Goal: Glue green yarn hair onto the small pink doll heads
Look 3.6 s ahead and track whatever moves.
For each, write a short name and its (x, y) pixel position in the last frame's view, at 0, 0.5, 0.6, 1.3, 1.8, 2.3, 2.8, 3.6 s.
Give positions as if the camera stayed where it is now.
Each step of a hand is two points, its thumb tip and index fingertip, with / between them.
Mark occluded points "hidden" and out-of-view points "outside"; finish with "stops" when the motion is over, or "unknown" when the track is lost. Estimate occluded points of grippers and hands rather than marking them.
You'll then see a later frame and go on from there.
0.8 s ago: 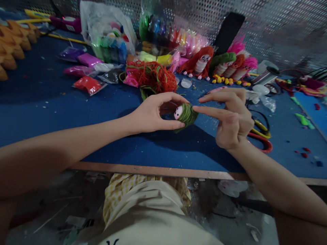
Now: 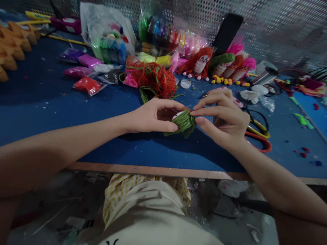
small pink doll with green yarn hair: (183, 121) (183, 122) (183, 121) (183, 113) (180, 108) (174, 104) (178, 109) (178, 112)
left hand: (180, 133)/(190, 117) (181, 132)/(189, 118) (182, 132)/(189, 116) (182, 125)/(188, 105) (173, 118)/(184, 95) (165, 107)/(174, 90) (174, 114)/(181, 93) (178, 125)/(179, 107)
right hand: (195, 118)/(191, 117) (194, 118)/(193, 120) (196, 117)/(193, 118) (195, 112)/(192, 113) (217, 108)/(205, 113) (205, 101)/(197, 108) (198, 105)/(192, 103) (194, 112)/(191, 112)

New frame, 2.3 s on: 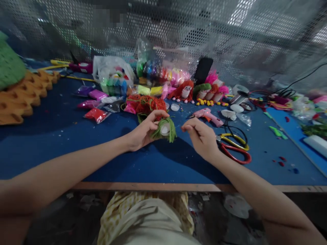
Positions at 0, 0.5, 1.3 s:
small pink doll with green yarn hair: (165, 129) (169, 132) (169, 135)
left hand: (158, 132)/(165, 118) (166, 137)/(171, 119) (170, 145)/(170, 130)
right hand: (188, 126)/(183, 131) (185, 128)/(180, 127) (181, 134)/(177, 135)

